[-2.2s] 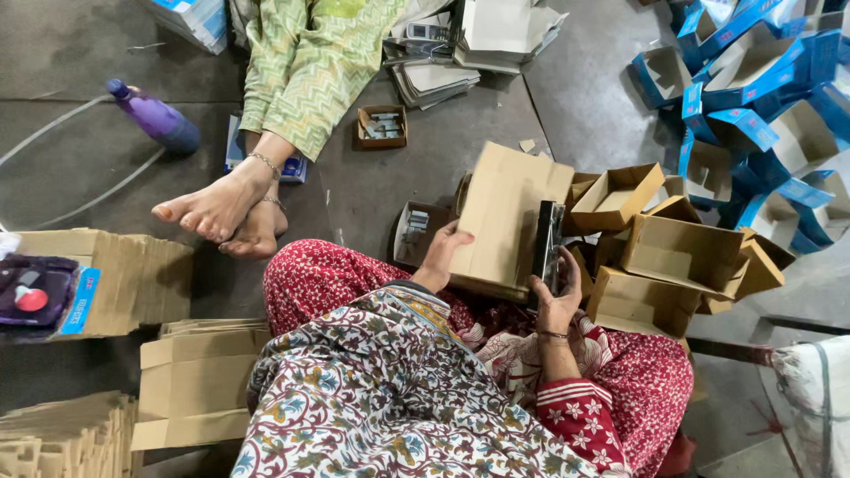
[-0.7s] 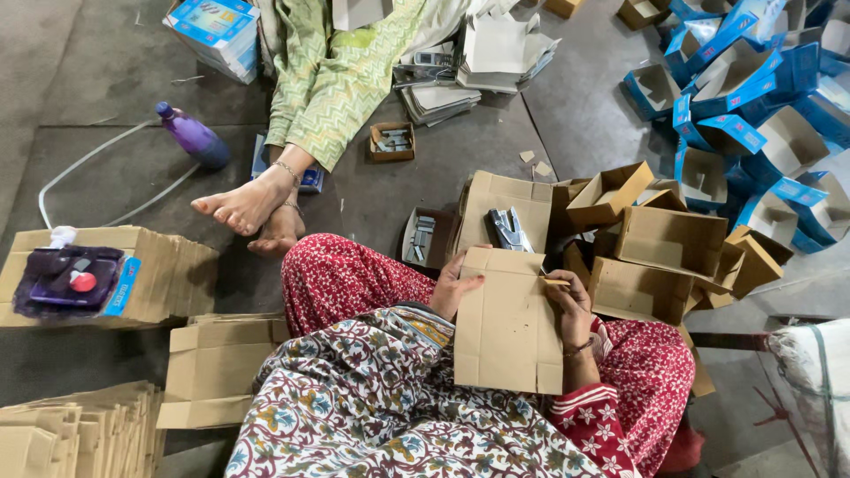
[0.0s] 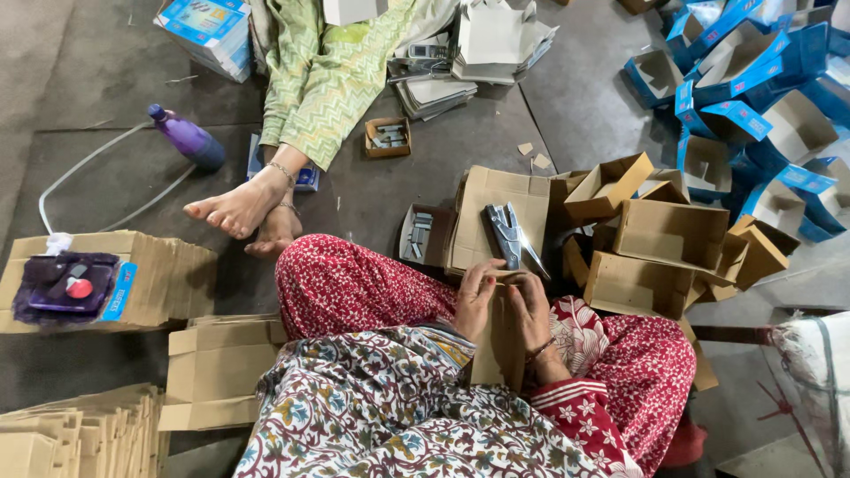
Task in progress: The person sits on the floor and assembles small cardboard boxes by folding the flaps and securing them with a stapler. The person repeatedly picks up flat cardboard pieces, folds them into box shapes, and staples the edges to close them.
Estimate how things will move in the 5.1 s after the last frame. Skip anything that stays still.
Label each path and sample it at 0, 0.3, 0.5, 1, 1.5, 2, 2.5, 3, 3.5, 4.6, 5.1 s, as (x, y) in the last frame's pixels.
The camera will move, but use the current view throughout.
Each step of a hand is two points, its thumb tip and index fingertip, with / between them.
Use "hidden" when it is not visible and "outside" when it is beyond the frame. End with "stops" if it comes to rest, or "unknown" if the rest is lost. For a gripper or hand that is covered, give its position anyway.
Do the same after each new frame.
metal plier stapler: (509, 235) (509, 235) (509, 235) (509, 235) (509, 235) (505, 219) (479, 267) (439, 301) (435, 303) (414, 311) (426, 257)
brown cardboard box blank: (501, 332) (505, 327) (502, 331) (493, 324) (453, 278) (402, 194) (368, 205) (382, 242) (392, 253) (395, 249) (400, 189)
left hand: (494, 274)/(501, 264) (501, 270)/(505, 267) (497, 271)/(502, 275) (490, 269)/(508, 272) (463, 218)/(494, 224) (364, 151)/(400, 142) (346, 204)/(385, 173) (376, 275)/(402, 229) (390, 291)/(410, 244) (399, 276)/(418, 235) (374, 215)/(371, 145)
right hand: (513, 289)/(510, 282) (519, 287)/(533, 272) (510, 292)/(522, 278) (534, 269)/(535, 267) (496, 219)/(494, 211) (478, 243)/(502, 215) (468, 282)/(440, 258) (418, 338)/(402, 319) (417, 340)/(409, 322) (400, 357)/(405, 330) (470, 246)/(494, 222)

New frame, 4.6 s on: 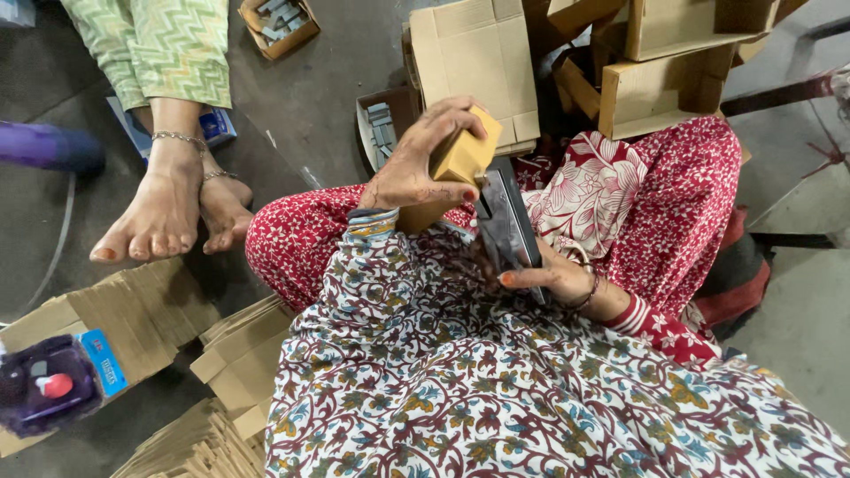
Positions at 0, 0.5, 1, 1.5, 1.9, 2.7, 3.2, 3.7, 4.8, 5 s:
metal plier stapler: (506, 223) (499, 151) (491, 69) (491, 69) (491, 69) (491, 69) (492, 74) (516, 121) (529, 196) (522, 202)
brown cardboard box blank: (456, 162) (452, 77) (528, 120) (504, 181) (490, 158) (488, 190) (450, 146) (429, 148) (463, 171) (467, 175)
left hand: (479, 195)/(477, 129) (429, 136)/(363, 23) (481, 131)/(479, 61) (485, 151)/(502, 126) (451, 150)/(481, 115) (464, 131)/(496, 121) (396, 97)/(441, 78) (392, 133)/(418, 84) (478, 211)/(488, 143) (482, 213)/(493, 150)
right hand: (506, 274)/(492, 242) (507, 104)/(527, 58) (579, 95)/(575, 71) (538, 136)/(510, 129) (544, 144)/(530, 115) (506, 132)/(518, 124) (497, 119)/(520, 67) (542, 167)/(517, 154) (540, 257)/(504, 231) (514, 256)/(500, 246)

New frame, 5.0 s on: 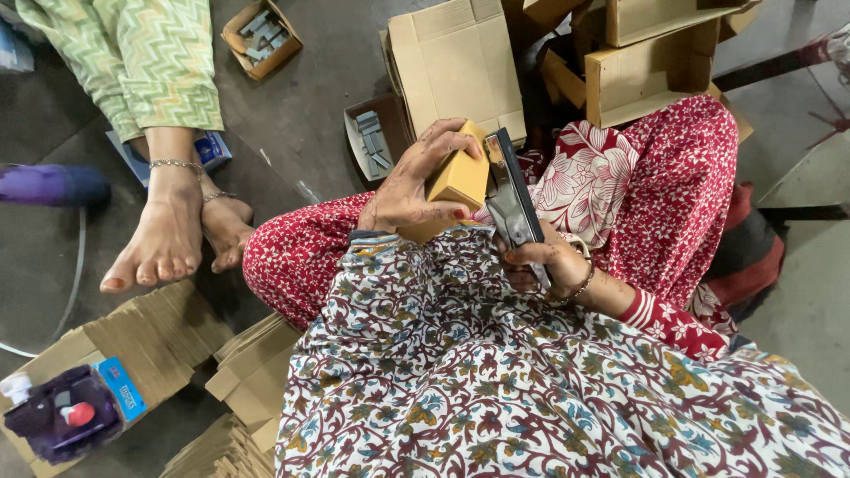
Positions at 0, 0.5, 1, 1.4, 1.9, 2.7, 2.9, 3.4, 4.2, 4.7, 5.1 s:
metal plier stapler: (513, 202) (518, 238) (510, 241) (473, 91) (470, 83) (470, 83) (470, 83) (470, 83) (470, 83) (486, 84) (486, 89)
brown cardboard box blank: (453, 179) (454, 191) (450, 191) (413, 135) (469, 141) outside stops
brown cardboard box blank: (457, 72) (457, 72) (457, 72) (457, 72) (457, 72) (457, 72) (457, 72) (457, 72) (457, 72) (472, 65) (475, 57)
left hand: (467, 219)/(475, 153) (473, 227)/(481, 165) (469, 221)/(480, 161) (404, 116)/(390, 64) (403, 109)/(428, 83) (453, 136)/(428, 89) (457, 140)/(439, 87) (458, 134)/(451, 102) (477, 143)/(471, 114) (454, 104)/(445, 72) (435, 90)/(435, 73)
right hand: (509, 257)/(495, 248) (541, 305)/(504, 253) (513, 296)/(494, 281) (487, 144)/(502, 76) (504, 151)/(498, 122) (483, 141)/(492, 77) (480, 140)/(495, 71) (483, 131)/(504, 70) (493, 137)/(513, 77) (501, 133)/(521, 75) (495, 139)/(517, 84)

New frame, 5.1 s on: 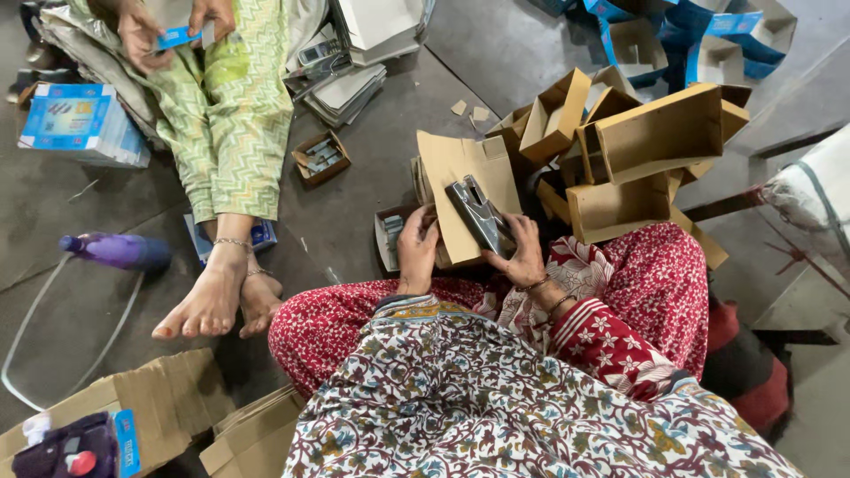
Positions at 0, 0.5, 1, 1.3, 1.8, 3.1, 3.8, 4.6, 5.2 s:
metal plier stapler: (478, 215) (507, 199) (475, 194) (456, 191) (456, 191) (456, 191) (473, 194) (484, 283) (477, 301)
brown cardboard box blank: (467, 193) (434, 181) (490, 205) (485, 276) (471, 284) (463, 281) (358, 225) (384, 245) (406, 269)
left hand: (435, 214)/(436, 201) (420, 215)/(416, 204) (445, 239)/(449, 220) (433, 234)/(429, 207) (413, 236)/(419, 228) (439, 239)/(456, 200) (309, 199)/(326, 165) (366, 261)/(379, 211) (412, 315)/(416, 257)
right hand: (485, 254)/(504, 213) (501, 241)/(519, 201) (545, 186)/(532, 165) (520, 223)/(516, 201) (507, 235)/(503, 224) (466, 227)/(472, 219) (476, 233)/(485, 185) (521, 326)/(463, 306) (494, 357)/(461, 330)

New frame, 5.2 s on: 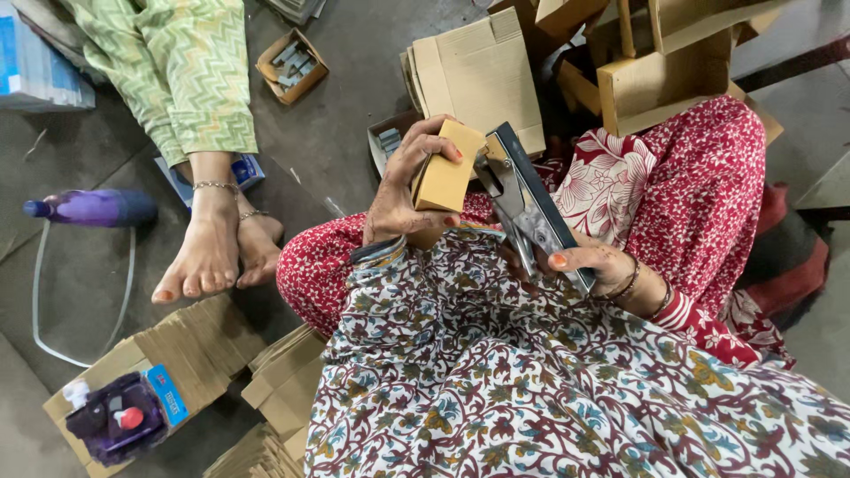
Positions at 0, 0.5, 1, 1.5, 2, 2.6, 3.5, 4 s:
metal plier stapler: (529, 202) (519, 202) (516, 243) (507, 243) (497, 182) (483, 97) stops
brown cardboard box blank: (444, 175) (455, 185) (459, 191) (460, 193) (429, 117) (498, 176) (487, 191) (489, 207)
left hand: (460, 227)/(456, 158) (475, 240)/(472, 169) (473, 240)/(476, 170) (470, 240)/(475, 173) (387, 189)/(303, 109) (471, 180)/(469, 128) (454, 176)/(470, 138) (480, 176)/(486, 131)
right hand: (553, 261)/(508, 235) (532, 271)/(505, 245) (545, 307)/(509, 265) (512, 303)/(506, 286) (494, 139)/(514, 93) (528, 154)/(521, 139) (492, 173)/(499, 140) (498, 161)/(504, 148)

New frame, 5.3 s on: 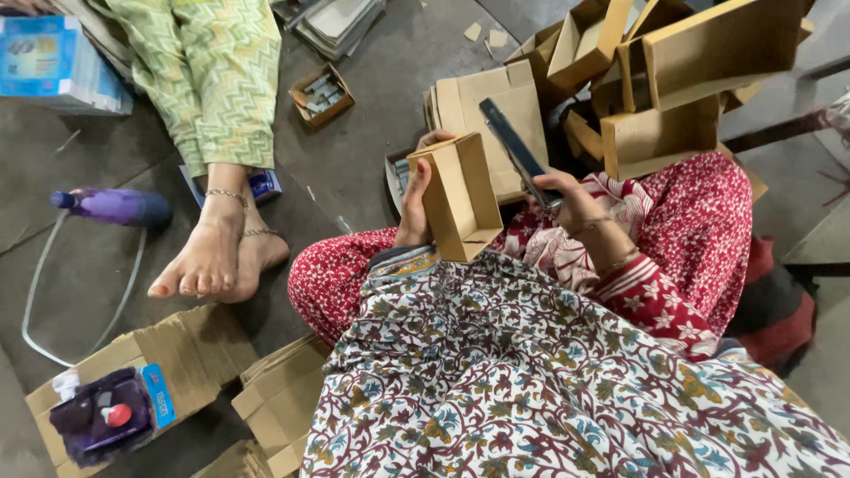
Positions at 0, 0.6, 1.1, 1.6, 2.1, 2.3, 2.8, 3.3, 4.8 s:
metal plier stapler: (518, 153) (551, 230) (548, 224) (539, 239) (529, 269) (526, 265) (517, 153) (545, 190) (521, 157)
brown cardboard box blank: (457, 197) (480, 199) (484, 201) (486, 212) (488, 216) (485, 215) (470, 177) (461, 182) (470, 182)
left hand: (420, 160)/(446, 137) (470, 224)/(487, 175) (494, 239)/(499, 186) (501, 244)/(501, 192) (497, 251)/(505, 203) (495, 245)/(503, 196) (480, 225)/(454, 126) (457, 212)/(463, 153) (457, 203)/(452, 133)
right hand: (533, 179)/(521, 173) (576, 290)/(523, 270) (562, 281)/(522, 258) (543, 299)/(512, 271) (529, 330)/(524, 318) (524, 322)/(515, 311) (515, 203)/(543, 146) (561, 235)/(521, 206) (521, 207)/(540, 150)

